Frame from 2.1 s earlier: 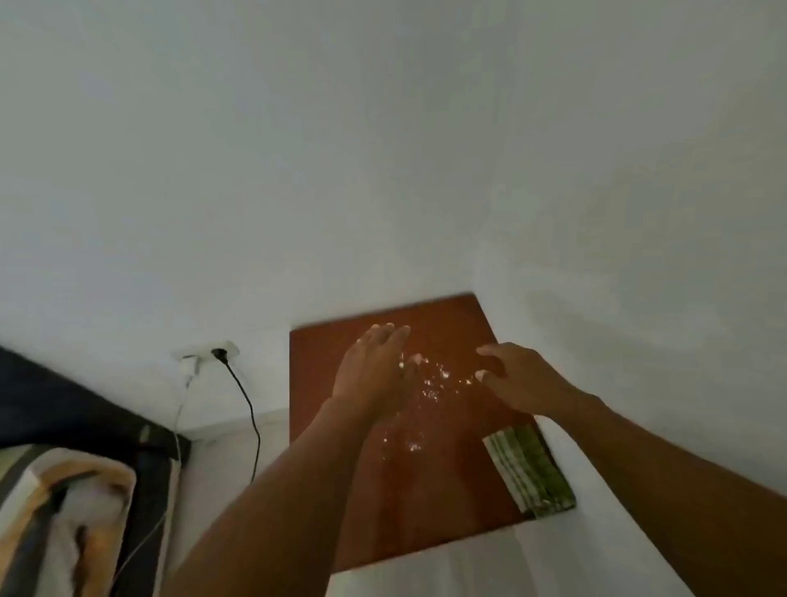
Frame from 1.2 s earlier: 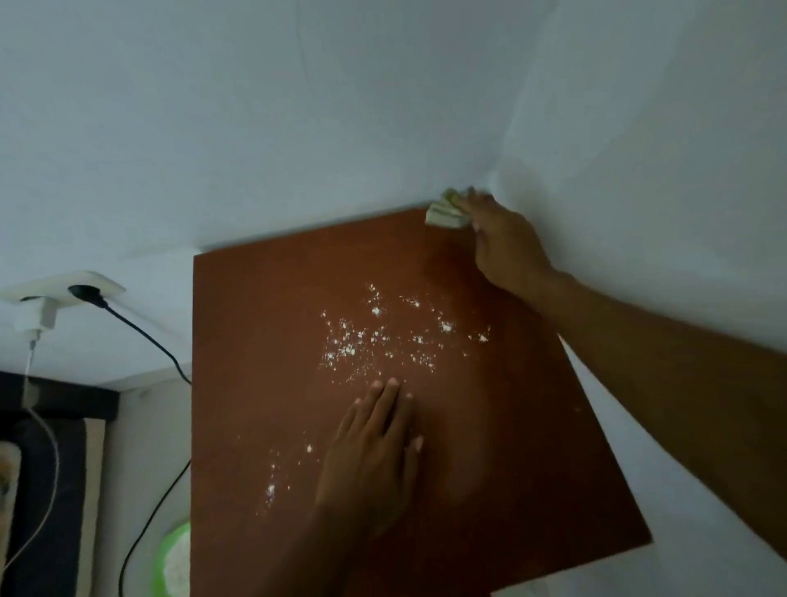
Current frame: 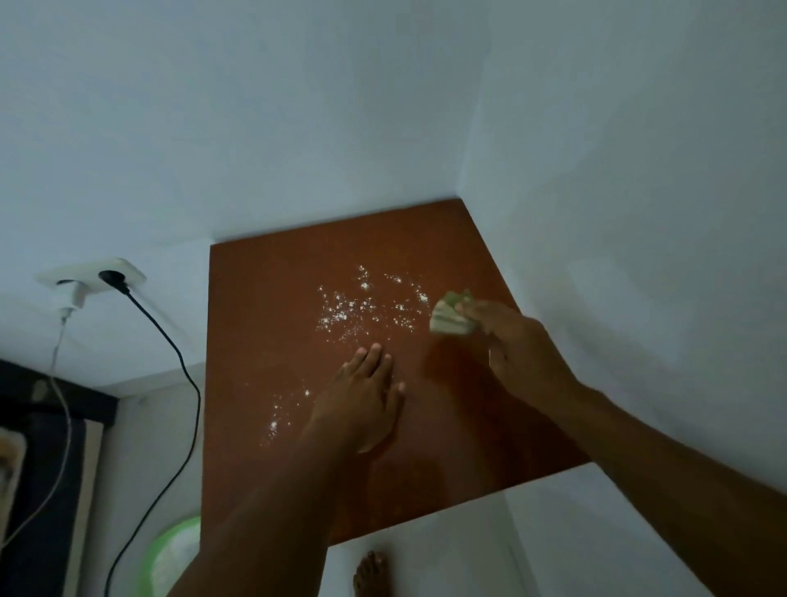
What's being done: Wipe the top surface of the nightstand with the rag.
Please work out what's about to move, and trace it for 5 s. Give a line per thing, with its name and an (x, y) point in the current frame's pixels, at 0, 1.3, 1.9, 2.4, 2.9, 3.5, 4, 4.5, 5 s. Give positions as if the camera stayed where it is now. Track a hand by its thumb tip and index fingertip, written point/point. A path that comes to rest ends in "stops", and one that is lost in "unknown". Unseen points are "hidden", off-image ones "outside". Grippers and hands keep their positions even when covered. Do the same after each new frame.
green striped rag: (453, 315) (426, 362) (329, 227) (375, 418) (353, 333) (280, 251) (346, 521) (237, 227) (246, 281)
left hand: (400, 380)/(388, 347) (354, 377)/(347, 338) (317, 346)/(291, 306) (315, 341)/(294, 306) (297, 334)/(289, 307) (280, 364)/(266, 324) (279, 364)/(267, 325) (242, 351)/(248, 315) (243, 359)/(246, 320)
right hand: (489, 336)/(462, 312) (467, 371)/(440, 349) (349, 236)/(346, 221) (410, 431)/(377, 404) (390, 341)/(377, 331) (312, 276)/(307, 249) (382, 533)/(346, 522) (301, 243)/(276, 229) (279, 313)/(273, 280)

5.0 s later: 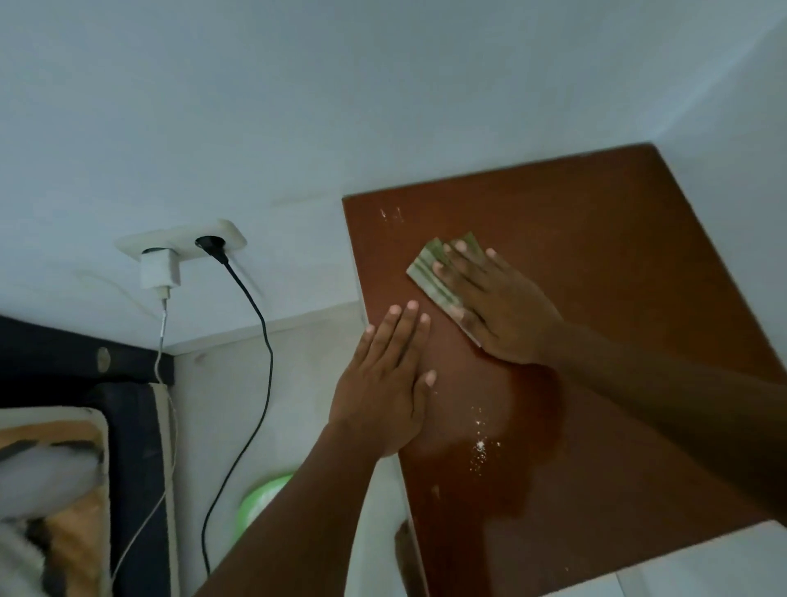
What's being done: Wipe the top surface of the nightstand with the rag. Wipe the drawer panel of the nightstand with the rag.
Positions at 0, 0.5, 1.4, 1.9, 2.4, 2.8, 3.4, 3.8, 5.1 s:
green striped rag: (440, 272) outside (377, 236) (378, 224) (380, 209) (369, 258) outside (538, 434) (535, 491)
left hand: (428, 370)/(419, 316) (429, 366)/(420, 313) (358, 358)/(378, 311) (370, 359)/(380, 308) (362, 387)/(373, 332) (354, 415)/(369, 353) (382, 493)/(389, 413) (448, 525)/(438, 456) (464, 507)/(438, 431)
right hand: (458, 306)/(443, 261) (591, 584)/(536, 572) (393, 262)/(384, 227) unknown

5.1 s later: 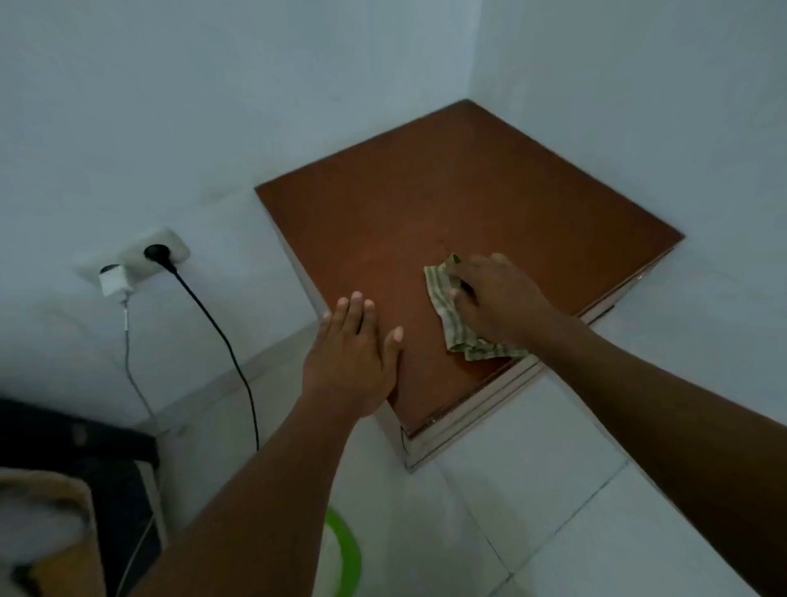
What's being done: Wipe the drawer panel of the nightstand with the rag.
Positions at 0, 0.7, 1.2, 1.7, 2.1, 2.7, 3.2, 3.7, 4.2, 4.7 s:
green striped rag: (455, 313) (490, 345) (512, 345) (513, 356) (521, 342) (527, 339) (526, 339) (534, 332) (533, 333) (465, 456)
wooden drawer with a silver lock: (541, 354) (541, 354) (541, 354) (541, 354) (541, 354) (526, 346) (524, 336) (534, 341) (538, 329) (538, 329)
left hand: (395, 328)/(368, 301) (395, 310)/(381, 311) (470, 428)/(456, 371) (500, 466)/(489, 408) (494, 449)/(472, 398) (515, 429)/(481, 381) (520, 427)/(478, 381) (544, 439)/(494, 389) (455, 441)/(444, 384) (463, 468)/(447, 398)
right hand: (456, 289)/(449, 268) (501, 349)/(491, 334) (525, 347)/(517, 318) (529, 356)/(519, 322) (534, 337)/(527, 310) (542, 333)/(533, 312) (541, 331)/(533, 317) (546, 325)/(536, 310) (544, 327)/(535, 318) (469, 466)/(446, 436)

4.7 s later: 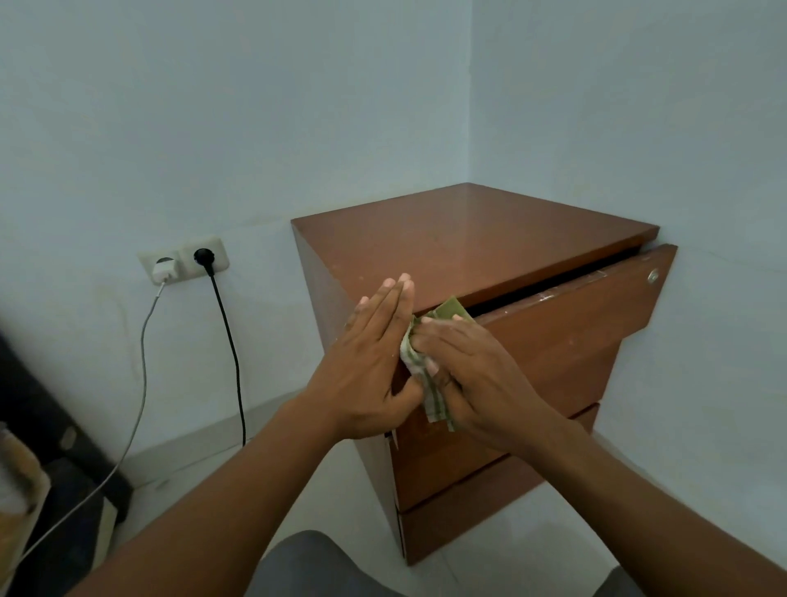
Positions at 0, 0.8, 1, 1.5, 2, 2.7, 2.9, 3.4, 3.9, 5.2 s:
green striped rag: (428, 357) (590, 280) (636, 259) (604, 266) (636, 277) (634, 260) (585, 252) (583, 248) (590, 252) (628, 258)
wooden drawer with a silver lock: (541, 342) (541, 342) (541, 342) (538, 332) (525, 325) (529, 317) (529, 317) (529, 317) (533, 325) (562, 312)
left hand: (425, 368)/(408, 285) (530, 357)/(551, 277) (544, 357)/(563, 275) (550, 357)/(570, 274) (561, 347)/(578, 265) (548, 311)/(567, 248) (543, 323)/(560, 271) (567, 351)/(550, 281) (594, 333)/(544, 285) (588, 334)/(559, 248)
right hand: (430, 359)/(410, 340) (603, 291)/(593, 266) (644, 275)/(635, 255) (615, 273)/(615, 247) (656, 287)/(644, 277) (647, 270)/(651, 254) (604, 263)/(603, 242) (601, 251)/(583, 240) (608, 244)/(589, 235) (628, 275)/(624, 264)

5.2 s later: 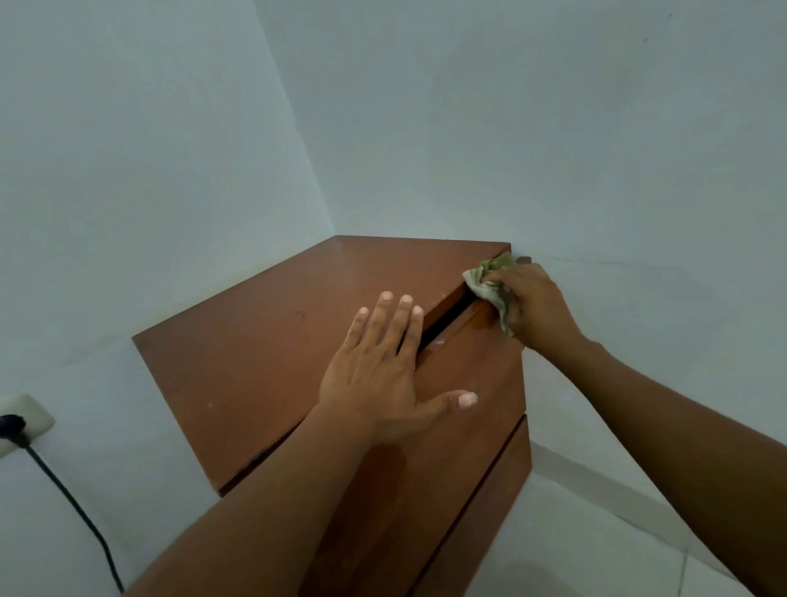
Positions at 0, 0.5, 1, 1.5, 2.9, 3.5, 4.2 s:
green striped rag: (489, 283) (477, 280) (478, 292) (453, 280) (512, 315) (358, 423) (275, 516)
left hand: (470, 393)/(418, 301) (470, 402)/(416, 301) (472, 406)/(412, 299) (470, 406)/(413, 299) (419, 363)/(435, 301) (301, 424)/(310, 366) (307, 417)/(312, 363)
right hand: (495, 300)/(489, 289) (483, 289)/(477, 274) (479, 310)/(470, 296) (462, 296)/(451, 286) (506, 340)/(516, 318) (335, 459)/(363, 409) (238, 581)/(233, 531)

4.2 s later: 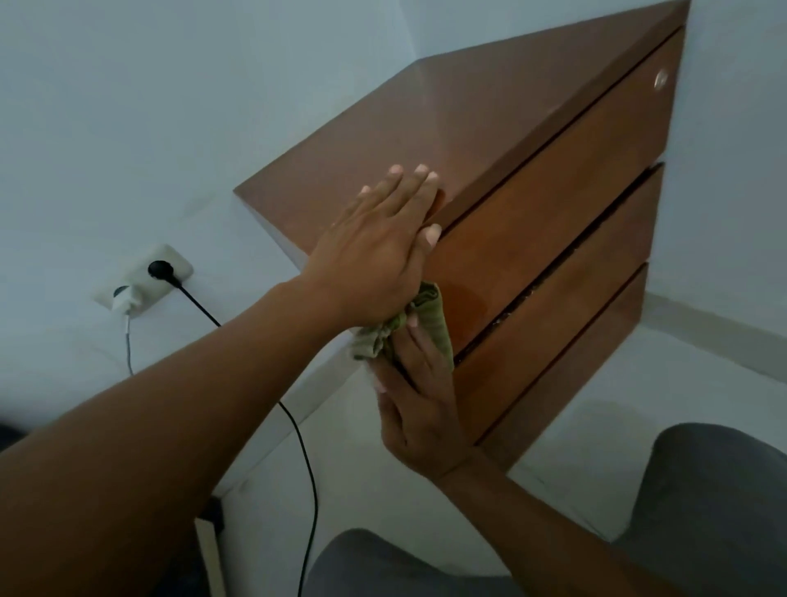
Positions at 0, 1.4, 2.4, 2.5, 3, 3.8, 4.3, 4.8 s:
green striped rag: (403, 325) (631, 184) (619, 256) (520, 275) (608, 245) (556, 336) (559, 347) (589, 352)
plain wooden drawer: (553, 318) (553, 318) (553, 318) (553, 318) (553, 318) (535, 354) (545, 363) (588, 387)
left hand: (433, 225)/(428, 174) (524, 165)/(528, 96) (518, 243)/(545, 183) (508, 248)/(539, 192) (501, 383)/(501, 322) (523, 414)/(471, 355) (515, 384)/(465, 330) (553, 376)/(472, 327)
right hand: (377, 374)/(368, 334) (670, 174)/(667, 153) (627, 257)/(649, 224) (519, 288)/(532, 253) (632, 231)/(634, 196) (571, 319)/(565, 286) (575, 331)/(568, 299) (608, 337)/(606, 302)

